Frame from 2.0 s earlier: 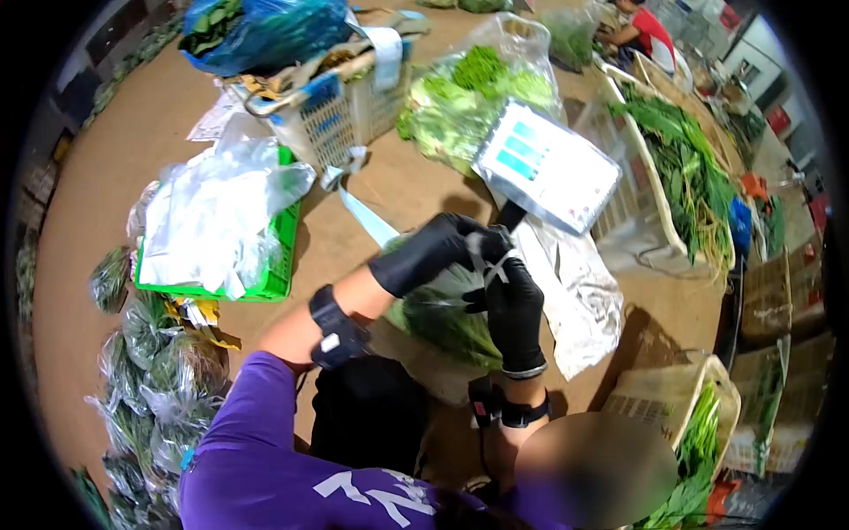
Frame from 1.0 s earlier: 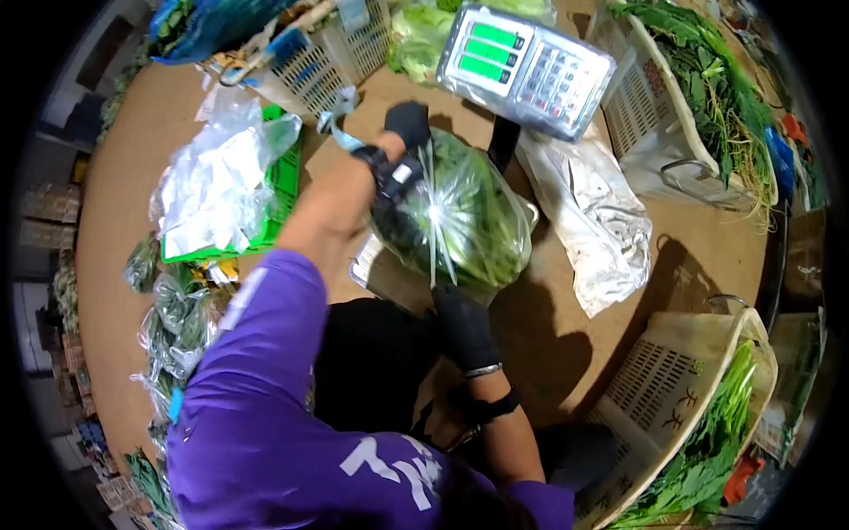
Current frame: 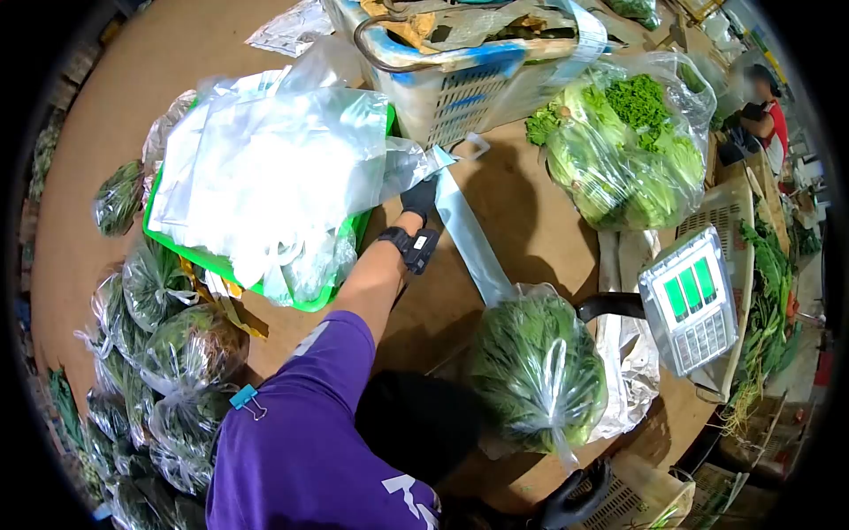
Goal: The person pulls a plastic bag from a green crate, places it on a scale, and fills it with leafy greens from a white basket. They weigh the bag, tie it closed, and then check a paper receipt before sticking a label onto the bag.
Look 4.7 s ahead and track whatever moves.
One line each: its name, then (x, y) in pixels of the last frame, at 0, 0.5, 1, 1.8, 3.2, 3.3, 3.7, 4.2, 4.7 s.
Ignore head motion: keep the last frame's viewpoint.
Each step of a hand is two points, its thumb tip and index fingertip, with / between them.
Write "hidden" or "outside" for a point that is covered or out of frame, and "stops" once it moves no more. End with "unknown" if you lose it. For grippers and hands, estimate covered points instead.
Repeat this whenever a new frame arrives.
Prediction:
long blue-backed label strip: (467, 232) (492, 227) (461, 312) (452, 287) (463, 250) (457, 260) (521, 264) (466, 327) (442, 331)
left hand: (433, 168)/(426, 163) (454, 261)/(465, 235) (431, 342)/(450, 302) (488, 215)/(498, 188) (514, 112)/(550, 117) (509, 109)/(545, 119) (582, 174)/(612, 187) (426, 258)/(457, 261) (401, 362)/(418, 332)
right hand: (584, 467)/(605, 456) (465, 257)/(482, 241) (489, 311)/(480, 302) (498, 350)/(493, 329) (426, 370)/(427, 356) (425, 376)/(425, 362) (460, 366)/(506, 317) (462, 335)/(467, 319) (447, 331)/(456, 316)

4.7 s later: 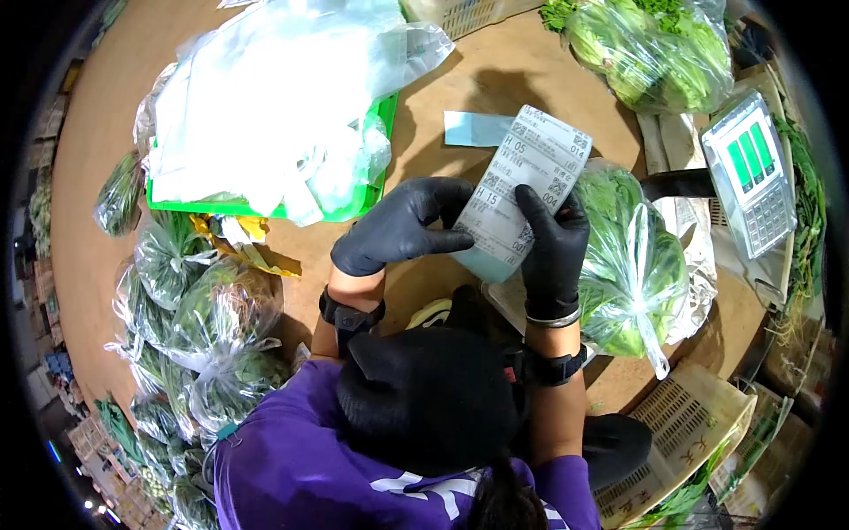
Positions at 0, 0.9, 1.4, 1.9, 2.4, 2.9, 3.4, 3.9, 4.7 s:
long blue-backed label strip: (524, 179) (509, 193) (501, 199) (498, 199) (528, 208) (534, 197) (537, 186) (538, 194) (505, 175)
left hand: (473, 239)/(486, 199) (460, 253)/(479, 195) (454, 259)/(475, 206) (454, 258)/(474, 197) (438, 280)/(465, 240) (432, 277)/(448, 249) (437, 249)/(432, 238) (432, 252)/(432, 239) (474, 224)/(488, 163)
right hand: (524, 188)/(530, 172) (519, 188)/(526, 168) (519, 182)/(520, 165) (518, 183)/(520, 167) (586, 159)/(571, 144) (602, 147)/(595, 127) (613, 149)/(604, 132) (611, 153)/(605, 138) (519, 195)/(516, 179)

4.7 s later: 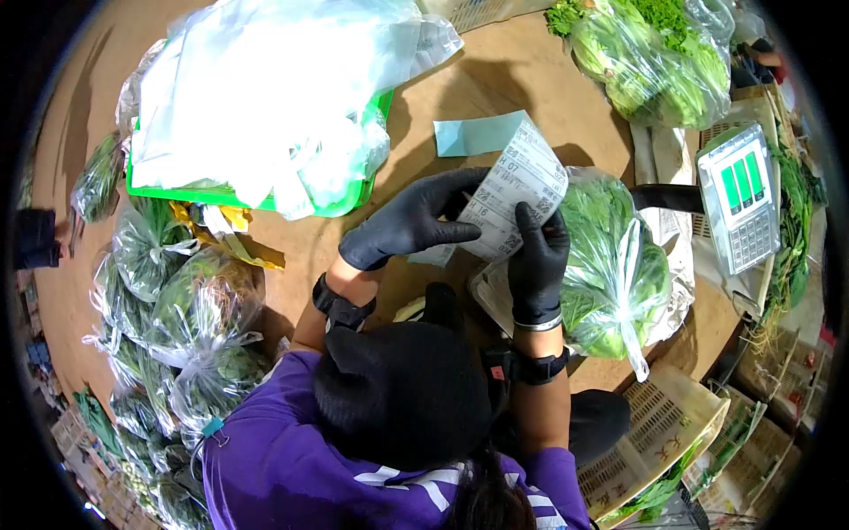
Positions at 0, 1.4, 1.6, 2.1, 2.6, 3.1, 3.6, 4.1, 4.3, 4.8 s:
long blue-backed label strip: (515, 185) (513, 204) (503, 202) (503, 219) (529, 199) (497, 197) (499, 198) (490, 204) (471, 208) (424, 238)
left hand: (482, 234)/(499, 173) (454, 267)/(471, 221) (460, 246)/(468, 214) (443, 272)/(459, 246) (419, 267)/(427, 252) (400, 273)/(403, 261) (399, 273)/(402, 259) (495, 221)/(505, 159) (511, 185)/(509, 167) (490, 230)/(496, 200)
right hand: (525, 207)/(523, 189) (555, 184)/(554, 165) (531, 191)/(530, 173) (553, 183)/(553, 160) (609, 173)/(609, 146) (618, 173)/(625, 150) (618, 177)/(628, 155) (562, 178)/(579, 155) (570, 184)/(629, 167) (541, 217)/(540, 212)

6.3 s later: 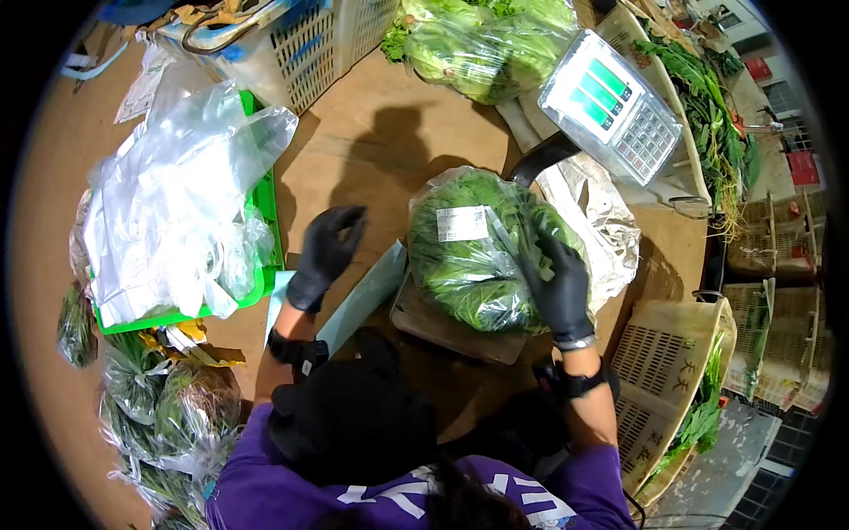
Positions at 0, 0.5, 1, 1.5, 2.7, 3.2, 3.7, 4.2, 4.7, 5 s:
tied clear bag of dark leafy greens: (488, 252) (499, 252) (503, 241) (428, 211) (94, 142) stops
shorter printed label strip: hidden hidden outside outside outside (483, 48) (492, 206) (559, 242) (556, 249) (566, 249)
left hand: (369, 229)/(368, 210) (457, 254)/(475, 214) (512, 301)/(527, 249) (173, 244)/(176, 229) outside (445, 62)/(444, 58) (375, 308)/(380, 290) (429, 337)/(423, 316) (449, 355)/(428, 333) (484, 376)/(473, 352)
right hand: (519, 258)/(539, 228) (591, 253)/(577, 252) (550, 292)/(545, 281) (603, 381)/(651, 164) (528, 337)/(528, 312) (535, 190)/(503, 171) (552, 164)/(548, 150) (611, 203)/(609, 186) (603, 207)/(605, 184) (606, 209)/(607, 183)

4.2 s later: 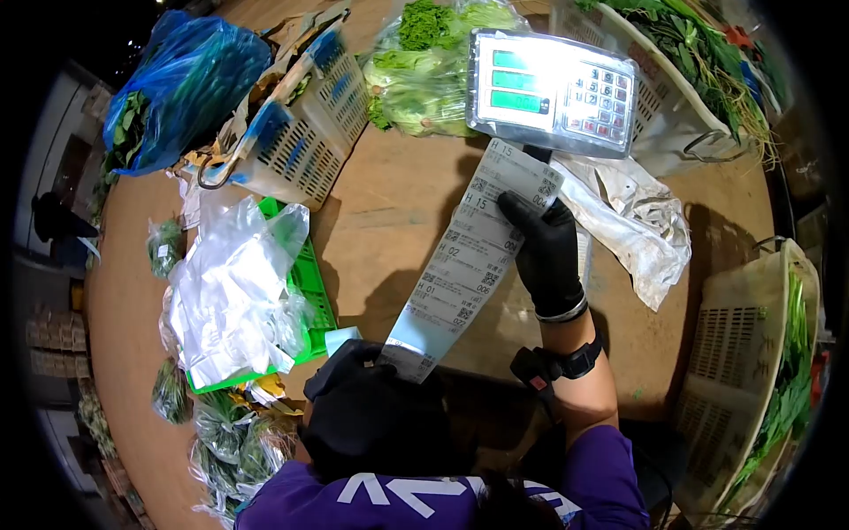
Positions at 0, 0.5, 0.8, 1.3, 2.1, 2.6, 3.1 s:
shorter printed label strip: (467, 258) (451, 267) (451, 266) (456, 268) (364, 327) stops
left hand: (392, 364)/(390, 348) (395, 377)/(382, 361) (406, 392)/(400, 372) (417, 400)/(411, 385) (344, 386)/(345, 366) (353, 322)/(352, 314) (353, 320)/(353, 308)
right hand: (510, 197)/(507, 179) (496, 207)/(500, 180) (500, 206)/(503, 178) (498, 210)/(499, 186) (382, 291)/(376, 294) (371, 312)/(374, 310) (378, 310)/(381, 313)

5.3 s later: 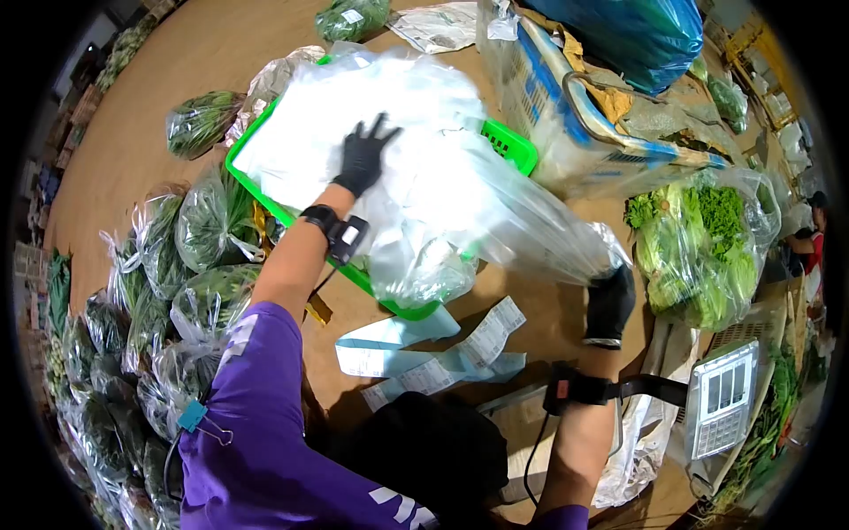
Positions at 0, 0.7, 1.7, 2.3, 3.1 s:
empty clear plastic bag: (524, 219) (488, 177) (451, 187) (444, 181) (543, 372)
left hand: (376, 150)/(400, 125) (447, 190)/(457, 159) (391, 126)/(395, 119) (465, 236)/(466, 230) (414, 172)/(406, 148)
right hand: (603, 262)/(607, 252) (539, 259)/(544, 234) (416, 234)/(426, 204) (490, 212)/(489, 211) (601, 344)/(590, 345)

